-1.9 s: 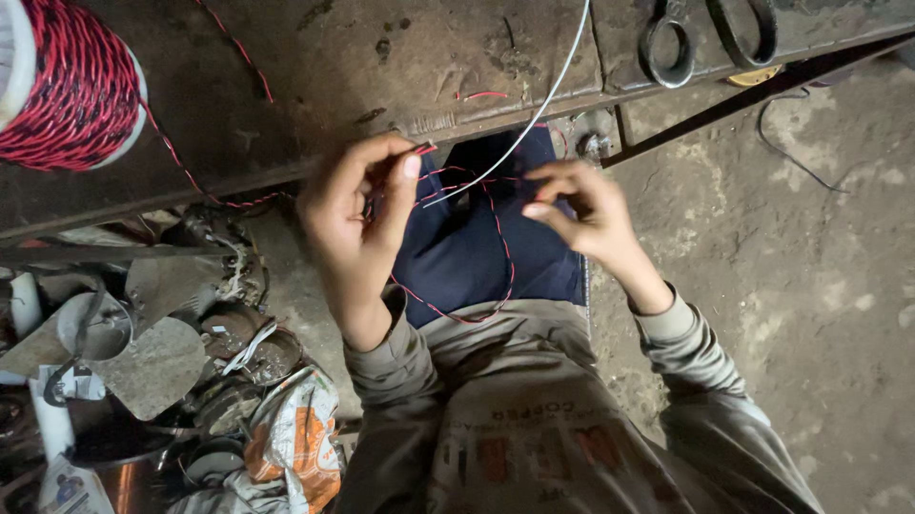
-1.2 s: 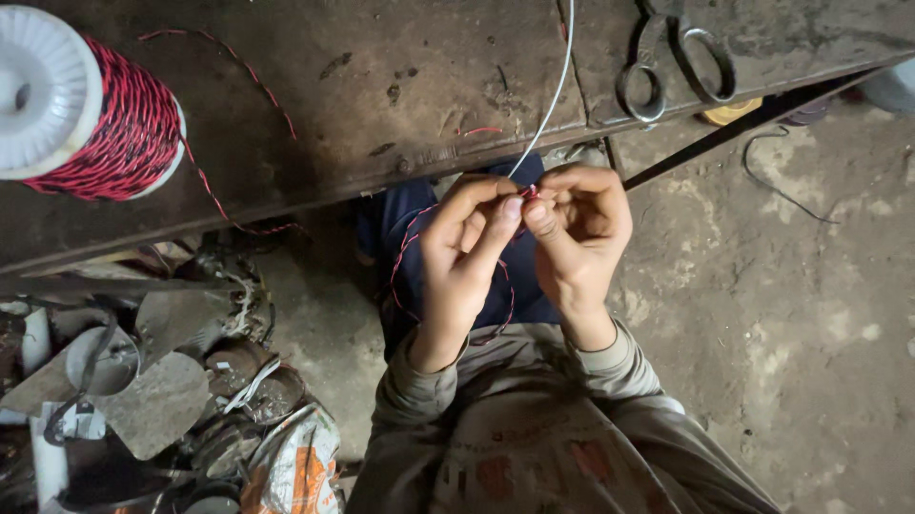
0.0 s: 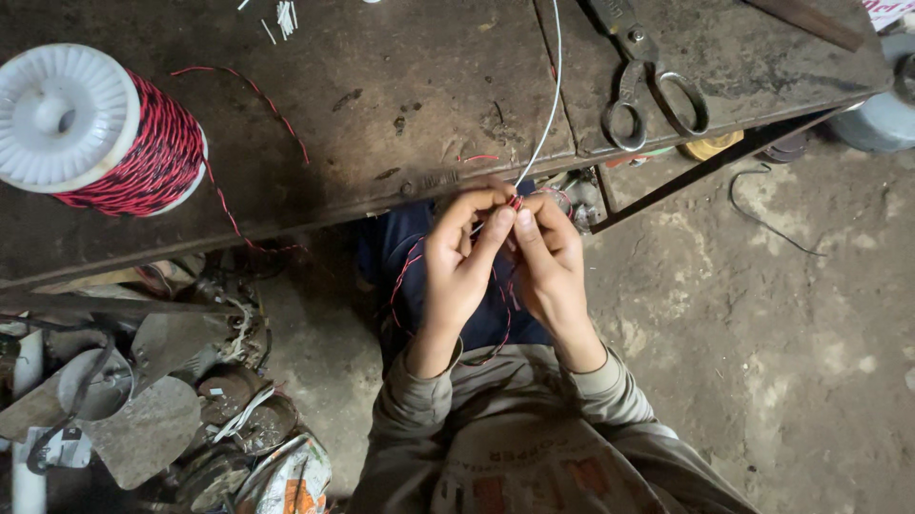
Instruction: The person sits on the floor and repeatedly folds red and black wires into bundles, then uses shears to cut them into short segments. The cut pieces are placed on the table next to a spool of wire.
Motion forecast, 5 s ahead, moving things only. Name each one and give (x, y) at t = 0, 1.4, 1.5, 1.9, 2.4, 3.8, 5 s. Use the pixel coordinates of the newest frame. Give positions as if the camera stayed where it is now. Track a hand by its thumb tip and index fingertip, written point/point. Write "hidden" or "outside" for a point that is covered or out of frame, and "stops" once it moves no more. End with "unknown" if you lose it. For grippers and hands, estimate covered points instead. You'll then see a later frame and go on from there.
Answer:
red and black twisted wire bundle: (513, 211) (426, 234) (430, 235) (437, 232) (509, 259) (510, 257) (436, 203)
large metal shears: (638, 39) (638, 39) (638, 39) (638, 39) (638, 39) (638, 39) (574, 266)
left hand: (509, 212)/(512, 197) (327, 220)/(318, 213) (324, 222)/(315, 217) (312, 223)/(302, 217) (529, 276)/(521, 232) (495, 260)/(496, 244) (419, 187)/(415, 177)
right hand: (527, 210)/(512, 219) (512, 247)/(513, 254) (519, 250)/(519, 258) (541, 239)/(536, 253) (524, 258)/(528, 256) unknown

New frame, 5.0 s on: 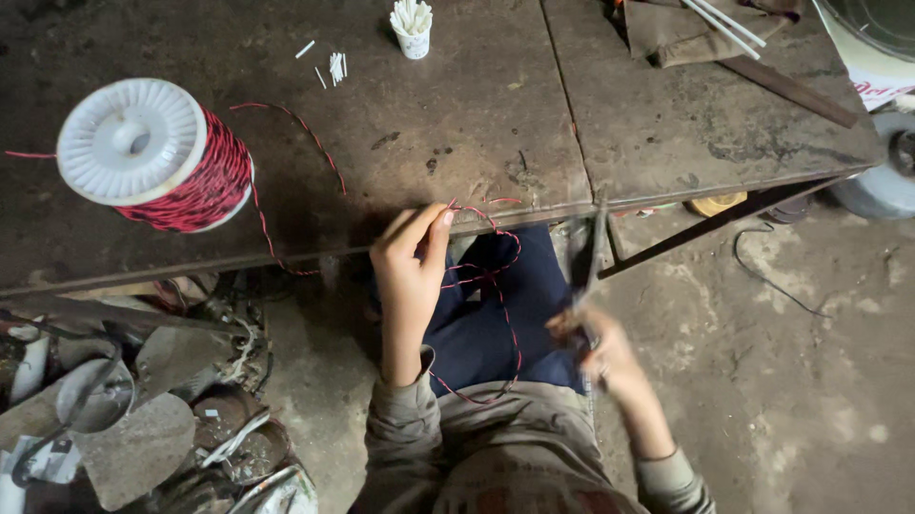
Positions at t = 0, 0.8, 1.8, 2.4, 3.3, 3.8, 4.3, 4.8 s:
red and black twisted wire bundle: (460, 228) (458, 218) (468, 223) (453, 229) (468, 257) (479, 251) stops
large metal shears: (583, 293) (479, 244) (488, 251) (489, 256) (586, 101) stops
left hand: (447, 212)/(443, 204) (451, 216)/(449, 205) (461, 221)/(460, 208) (448, 216)/(445, 207) (458, 219)/(453, 211) (474, 227)/(475, 220) (461, 227)/(474, 217) (469, 231)/(483, 221)
right hand: (578, 344)/(561, 322) (480, 308)/(473, 274) (478, 301)/(475, 281) (484, 307)/(500, 304) (560, 239)/(564, 243) (552, 259)/(549, 249) (497, 281)/(505, 269) (498, 275)/(498, 272)

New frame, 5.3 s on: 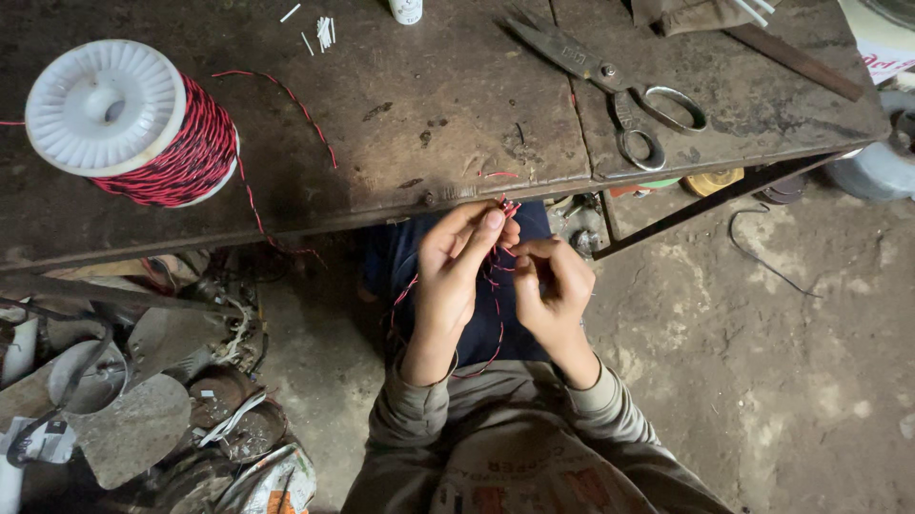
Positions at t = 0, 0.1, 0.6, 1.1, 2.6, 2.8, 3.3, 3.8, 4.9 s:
red and black twisted wire bundle: (503, 228) (506, 229) (512, 235) (515, 239) (489, 235) (484, 259) (416, 260) (421, 254) (527, 270)
left hand: (493, 221)/(505, 210) (497, 222)/(507, 212) (502, 233)/(508, 218) (506, 240)/(511, 224) (486, 239)/(503, 225) (483, 258)/(491, 245) (348, 233)/(362, 231) (312, 230)/(330, 226) (532, 265)/(533, 256)
right hand: (526, 254)/(525, 251) (523, 251)/(527, 246) (522, 233)/(533, 222) (520, 238)/(536, 226) (504, 244)/(488, 251) (503, 262)/(484, 274) (477, 278)/(470, 301) (503, 271)/(502, 291) (542, 258)/(547, 266)

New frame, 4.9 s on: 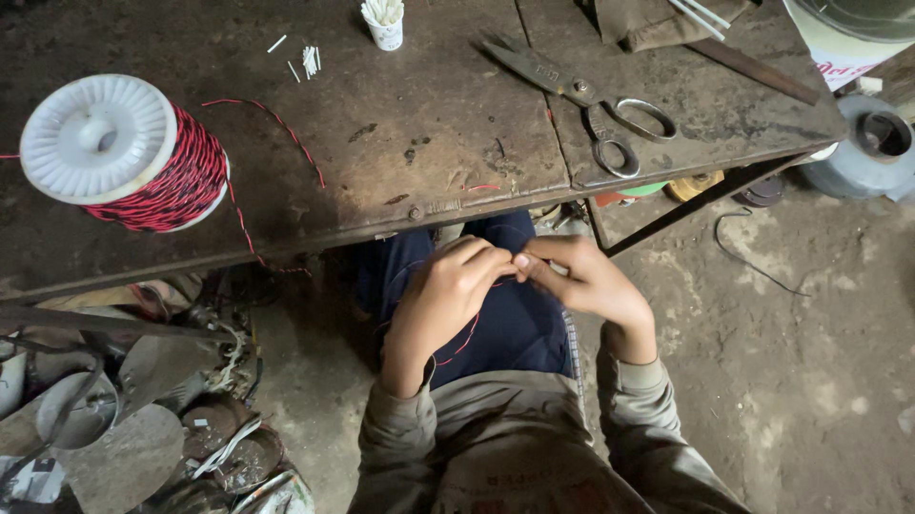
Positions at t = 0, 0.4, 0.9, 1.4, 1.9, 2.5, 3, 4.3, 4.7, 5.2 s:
red and black twisted wire bundle: (503, 277) (500, 242) (481, 232) (455, 224) (449, 223) (454, 223) (443, 219) (468, 263) (489, 248) (502, 273)
large metal shears: (580, 90) (589, 83) (616, 157) (504, 332) (467, 253) (473, 255) (492, 237) (616, 102) stops
left hand: (508, 271)/(507, 262) (493, 245)/(491, 232) (469, 223)/(465, 213) (439, 212)/(434, 205) (438, 221)/(436, 210) (447, 218)/(442, 208) (438, 210)/(433, 203) (469, 236)/(467, 222) (481, 243)/(483, 228) (493, 261)/(503, 257)
right hand: (517, 265)/(523, 272) (608, 142)/(622, 101) (626, 222)/(644, 202) (517, 377)/(501, 355) (475, 306)/(467, 296) (460, 313)/(472, 304) (484, 289)/(512, 290) (516, 260)/(525, 261) (496, 252)/(497, 250) (506, 269)/(507, 269)

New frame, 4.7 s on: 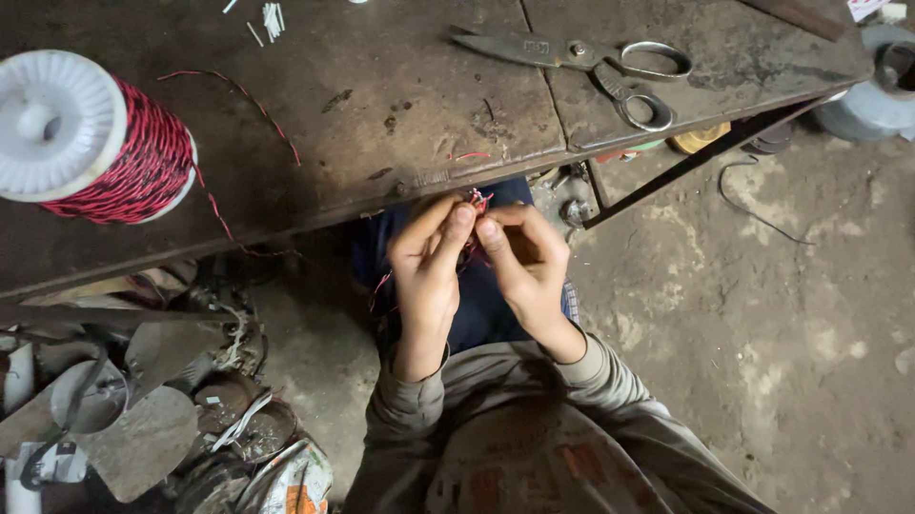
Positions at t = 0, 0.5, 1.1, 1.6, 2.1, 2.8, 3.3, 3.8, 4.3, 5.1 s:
red and black twisted wire bundle: (475, 221) (489, 249) (505, 238) (495, 238) (481, 248) (454, 258) (462, 294) (451, 231) (470, 264) (409, 260)
left hand: (465, 216)/(467, 199) (479, 236)/(490, 230) (496, 235)/(506, 229) (496, 229)/(494, 223) (478, 231)/(476, 223) (473, 263)/(475, 255) (464, 277)/(464, 265) (466, 233)/(474, 225) (456, 232)/(469, 233) (294, 243)/(315, 250)
right hand: (482, 225)/(483, 223) (493, 243)/(495, 244) (511, 231)/(510, 218) (504, 231)/(502, 205) (492, 238)/(463, 245) (488, 264)/(463, 274) (484, 273)/(461, 291) (481, 249)/(474, 260) (480, 250)/(464, 264) (487, 277)/(486, 295)

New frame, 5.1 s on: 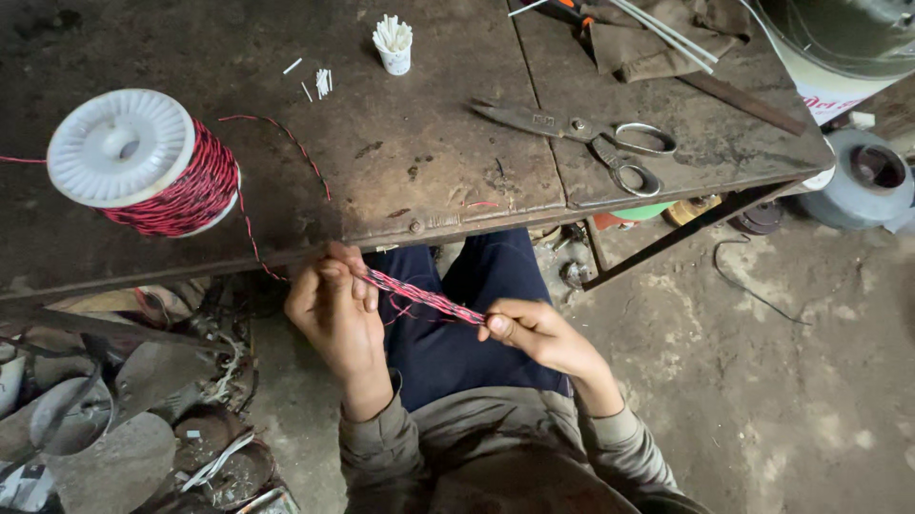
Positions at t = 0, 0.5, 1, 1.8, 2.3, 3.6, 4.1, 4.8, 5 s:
red and black twisted wire bundle: (425, 296) (440, 291) (523, 289) (507, 242) (461, 230) (459, 232) (456, 230) (453, 238) (459, 239)
large metal shears: (578, 127) (578, 127) (578, 127) (588, 120) (615, 192) (482, 256) (480, 258) (569, 137) (575, 128)
left hand: (332, 266)/(347, 276) (340, 256)/(354, 254) (536, 309)/(538, 264) (494, 249)/(496, 232) (453, 228)/(450, 216) (451, 234)/(451, 222) (448, 234)/(447, 222) (450, 232)/(447, 222) (456, 234)/(455, 222)
right hand: (492, 321)/(489, 339) (517, 314)/(514, 332) (537, 294)/(539, 297) (636, 166)/(635, 126) (598, 252)/(627, 247) (475, 315)/(467, 295) (464, 315)/(480, 308) (584, 210)/(594, 184) (607, 184)/(611, 156)

